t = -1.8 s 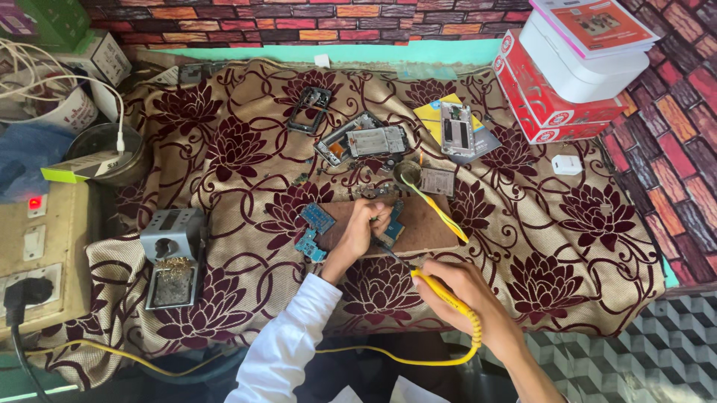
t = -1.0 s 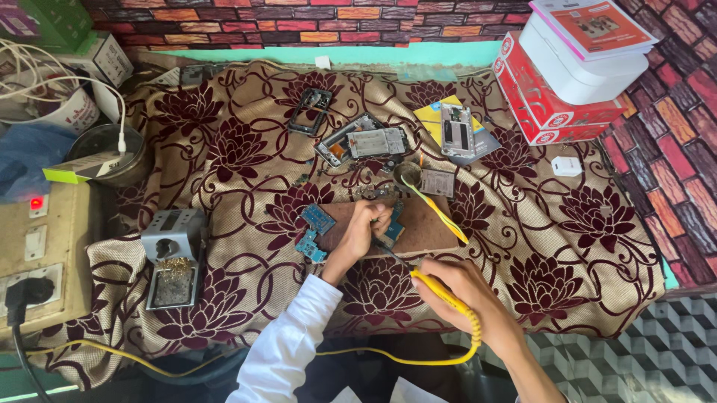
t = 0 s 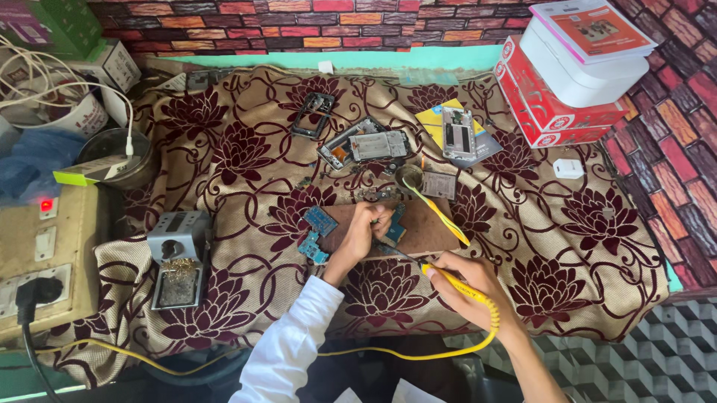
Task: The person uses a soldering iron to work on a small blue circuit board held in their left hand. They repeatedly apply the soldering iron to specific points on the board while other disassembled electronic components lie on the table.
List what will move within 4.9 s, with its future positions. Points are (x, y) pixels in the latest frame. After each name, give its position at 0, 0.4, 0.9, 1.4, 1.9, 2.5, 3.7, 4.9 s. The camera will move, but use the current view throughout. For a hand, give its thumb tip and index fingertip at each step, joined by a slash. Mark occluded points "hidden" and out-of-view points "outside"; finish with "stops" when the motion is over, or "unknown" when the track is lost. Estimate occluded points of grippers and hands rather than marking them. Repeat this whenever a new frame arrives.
yellow soldering iron: (438, 275) (443, 264) (442, 263) (438, 262) (446, 259) (447, 272) (431, 288) (432, 287)
right hand: (431, 275)/(440, 279) (438, 262)/(443, 275) (433, 262)/(445, 276) (428, 265)/(439, 269) (441, 256)/(448, 271) (442, 268)/(445, 278) (422, 292)/(430, 292) (423, 290)/(431, 292)

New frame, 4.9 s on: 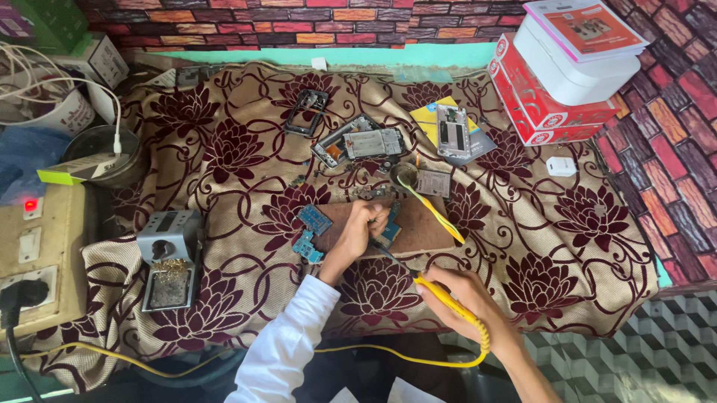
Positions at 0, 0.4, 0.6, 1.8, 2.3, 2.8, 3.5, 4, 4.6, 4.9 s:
yellow soldering iron: (429, 287) (435, 276) (433, 278) (445, 285) (435, 287) (432, 285) (457, 280) (442, 294) (436, 308) (433, 311)
right hand: (421, 290)/(428, 291) (428, 275)/(438, 284) (426, 275)/(438, 283) (439, 283)/(442, 289) (428, 285)/(435, 288) (425, 279)/(438, 292) (455, 278)/(456, 281) (437, 294)/(438, 285) (432, 311)/(435, 304) (429, 312)/(429, 305)

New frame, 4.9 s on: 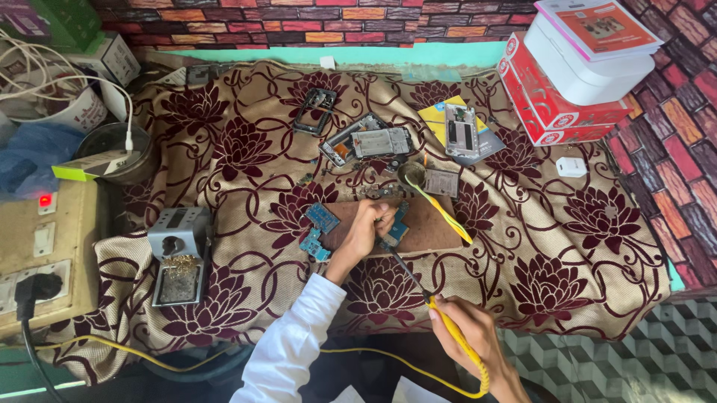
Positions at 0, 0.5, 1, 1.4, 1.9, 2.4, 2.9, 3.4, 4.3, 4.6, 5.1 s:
yellow soldering iron: (438, 310) (434, 308) (440, 273) (441, 275) (443, 279) (452, 285) (442, 293) (440, 290) (429, 294) (447, 280) (443, 289)
right hand: (434, 311)/(434, 304) (431, 311)/(431, 303) (435, 273)/(436, 271) (438, 275)/(439, 273) (438, 278)/(439, 277) (451, 285)/(452, 284) (437, 294)/(440, 291) (437, 287)/(439, 299) (421, 296)/(426, 297) (442, 271)/(441, 283) (437, 290)/(435, 291)

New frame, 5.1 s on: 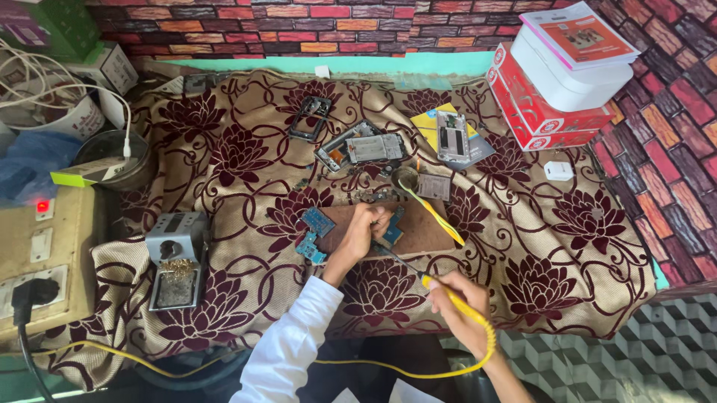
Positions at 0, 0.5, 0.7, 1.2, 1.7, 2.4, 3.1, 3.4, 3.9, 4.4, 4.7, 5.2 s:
yellow soldering iron: (438, 288) (442, 292) (436, 289) (440, 284) (429, 292) (429, 289) (426, 289) (426, 287) (421, 293) (426, 289) (423, 292) (425, 296)
right hand: (432, 288)/(430, 290) (440, 290)/(438, 287) (434, 288)/(432, 291) (438, 281)/(438, 289) (422, 299)/(423, 290) (422, 290)/(429, 288) (417, 288)/(430, 292) (419, 279)/(436, 293) (413, 297)/(421, 300) stops

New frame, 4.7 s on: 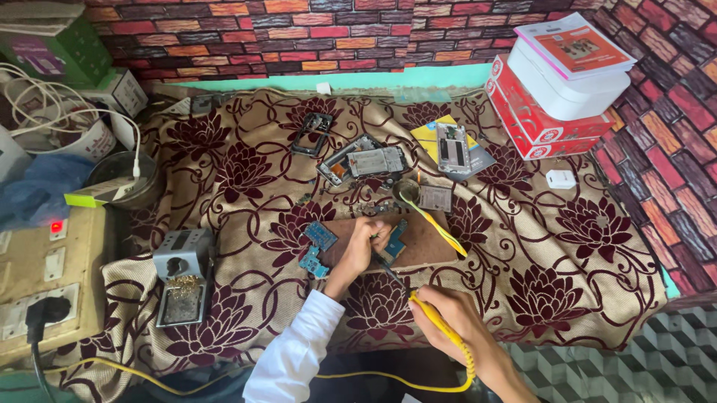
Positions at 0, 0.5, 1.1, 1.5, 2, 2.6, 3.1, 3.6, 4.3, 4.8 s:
yellow soldering iron: (423, 303) (426, 307) (440, 298) (424, 309) (438, 297) (431, 310) (418, 319) (421, 311) (426, 308) (441, 299)
right hand: (413, 307)/(425, 312) (416, 308)/(427, 311) (439, 290)/(448, 304) (416, 315)/(422, 315) (434, 292)/(442, 307) (428, 303)/(438, 316) (413, 320)/(419, 323) (412, 311)/(422, 317) (416, 307)/(424, 314) (438, 292)/(435, 303)

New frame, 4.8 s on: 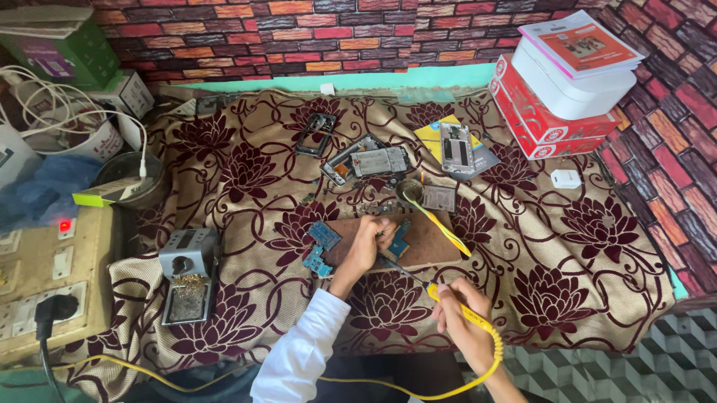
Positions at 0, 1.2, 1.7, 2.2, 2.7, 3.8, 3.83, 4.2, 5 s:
yellow soldering iron: (444, 298) (425, 315) (444, 297) (427, 313) (436, 307) (442, 297) (441, 297) (438, 296) (418, 318)
right hand: (441, 291)/(438, 302) (419, 323)/(419, 316) (438, 294)/(443, 304) (419, 316)/(424, 317) (431, 305)/(431, 310) (435, 299)/(438, 302) (435, 299)/(438, 301) (432, 291)/(449, 306) (413, 324)/(415, 313)

